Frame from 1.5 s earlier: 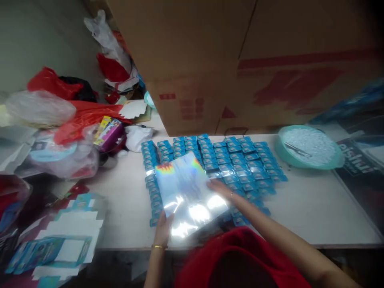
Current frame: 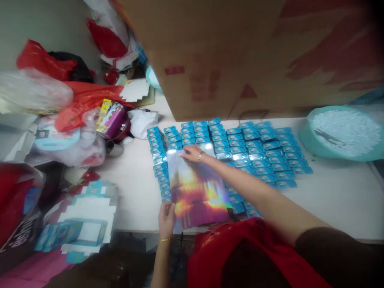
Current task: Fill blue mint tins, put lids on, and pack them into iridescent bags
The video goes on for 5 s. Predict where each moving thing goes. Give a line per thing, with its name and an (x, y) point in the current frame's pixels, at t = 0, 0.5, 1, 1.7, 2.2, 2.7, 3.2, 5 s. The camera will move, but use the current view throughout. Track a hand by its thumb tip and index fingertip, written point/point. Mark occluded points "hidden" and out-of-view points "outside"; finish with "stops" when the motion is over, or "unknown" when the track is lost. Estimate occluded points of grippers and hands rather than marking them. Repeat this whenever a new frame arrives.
holographic sticker sheet: (198, 188) (229, 194) (312, 221) (273, 183) (261, 183) (257, 180) (262, 173) (256, 173)
right hand: (179, 156)/(181, 152) (224, 174)/(233, 177) outside (309, 146)/(301, 152) (269, 141)/(268, 145) (281, 138)/(281, 144) (290, 127)/(292, 136) (321, 126)/(313, 126)

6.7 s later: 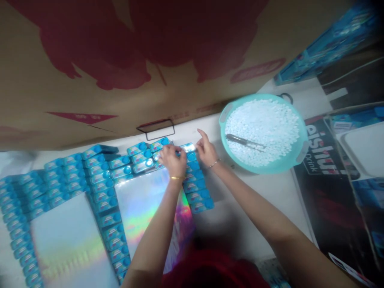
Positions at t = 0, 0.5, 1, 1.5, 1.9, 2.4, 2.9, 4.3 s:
holographic sticker strip: hidden hidden hidden (167, 187) (169, 184) (191, 158) (190, 157) (187, 160)
left hand: (182, 149)/(180, 150) (177, 161)/(182, 153) (166, 173)/(166, 172) (170, 196)/(171, 194) (161, 182)/(155, 186) (184, 159)/(183, 162) (184, 160)/(181, 157) (164, 194)/(166, 191)
right hand: (198, 145)/(198, 129) (203, 156)/(195, 149) (171, 172)/(172, 172) (171, 167)/(173, 170) (185, 175)/(178, 177) (201, 154)/(204, 159) (201, 155)/(199, 154) (168, 169)/(170, 173)

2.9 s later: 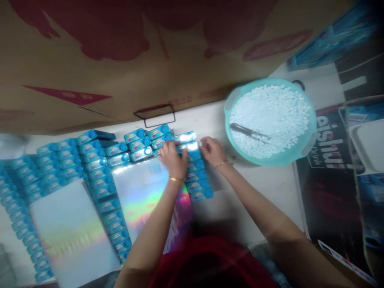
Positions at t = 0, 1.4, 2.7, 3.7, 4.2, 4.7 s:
holographic sticker strip: hidden (159, 174) (194, 157) (192, 160) stops
left hand: (185, 149)/(181, 146) (163, 183)/(165, 180) (187, 158)/(186, 160) (160, 164)/(159, 158) (155, 170)/(159, 163) (145, 203)/(141, 207)
right hand: (202, 145)/(200, 143) (167, 158)/(169, 162) (204, 153)/(206, 157) (188, 162)/(182, 154) (163, 161)/(167, 163) (163, 166)/(162, 161)

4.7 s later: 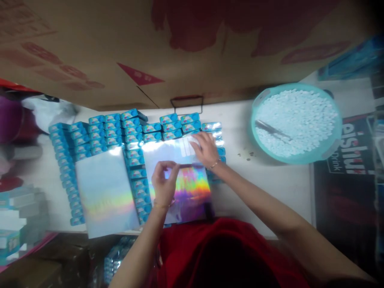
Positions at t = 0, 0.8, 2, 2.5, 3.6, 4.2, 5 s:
holographic sticker strip: (185, 166) (223, 152) (216, 152) stops
left hand: (179, 167)/(175, 169) (214, 151)/(214, 153) (174, 142)/(175, 138) (176, 148)/(178, 147) (175, 143)/(175, 141) (172, 144)/(170, 144) (169, 156)/(170, 156)
right hand: (193, 143)/(191, 140) (231, 149)/(232, 154) (193, 152)/(184, 143) (189, 151)/(181, 143) (191, 153)/(181, 143) (181, 143)/(177, 140) (173, 134)/(173, 136)

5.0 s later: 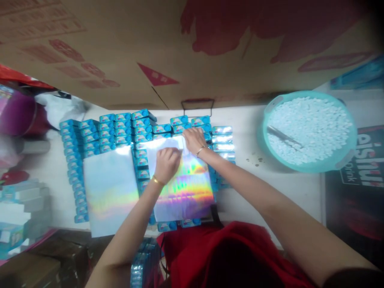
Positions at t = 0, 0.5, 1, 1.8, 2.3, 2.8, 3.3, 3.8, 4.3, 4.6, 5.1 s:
holographic sticker sheet: (180, 179) (179, 178) (179, 178) (179, 178) (184, 181) (182, 183) (181, 183) (181, 183) (181, 183) (181, 183) (186, 185)
holographic sticker strip: (181, 150) (211, 174) (233, 165) (227, 163) stops
holographic sticker strip: hidden hidden hidden hidden hidden hidden (181, 169) (236, 178) (233, 172) (231, 171) hidden
left hand: (180, 157)/(180, 157) (205, 175)/(197, 176) (224, 165)/(223, 166) (221, 172)/(225, 165) (172, 142)/(173, 140) (173, 147)/(176, 144) (174, 174)/(168, 175) (226, 179)/(223, 180) (225, 172)/(224, 173) (221, 177)/(225, 169) (170, 151)/(171, 146)
right hand: (184, 135)/(183, 137) (219, 172)/(217, 177) (244, 164)/(244, 169) (243, 171)/(233, 164) (182, 142)/(178, 138) (177, 137)/(178, 139) (195, 155)/(188, 159) (249, 180)/(248, 185) (242, 172)/(243, 175) (244, 177)/(236, 169) (202, 155)/(197, 149)

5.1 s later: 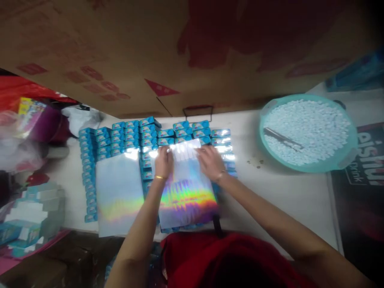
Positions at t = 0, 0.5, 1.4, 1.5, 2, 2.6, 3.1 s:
left hand: (172, 153)/(173, 148) (171, 148)/(173, 147) (171, 152)/(174, 147) (171, 151)/(172, 146) (168, 148)/(169, 148) (165, 155)/(165, 148) (168, 155)/(171, 148)
right hand: (201, 156)/(196, 150) (178, 143)/(177, 143) (179, 143)/(177, 143) (178, 143)/(177, 143) (171, 143)/(174, 147) stops

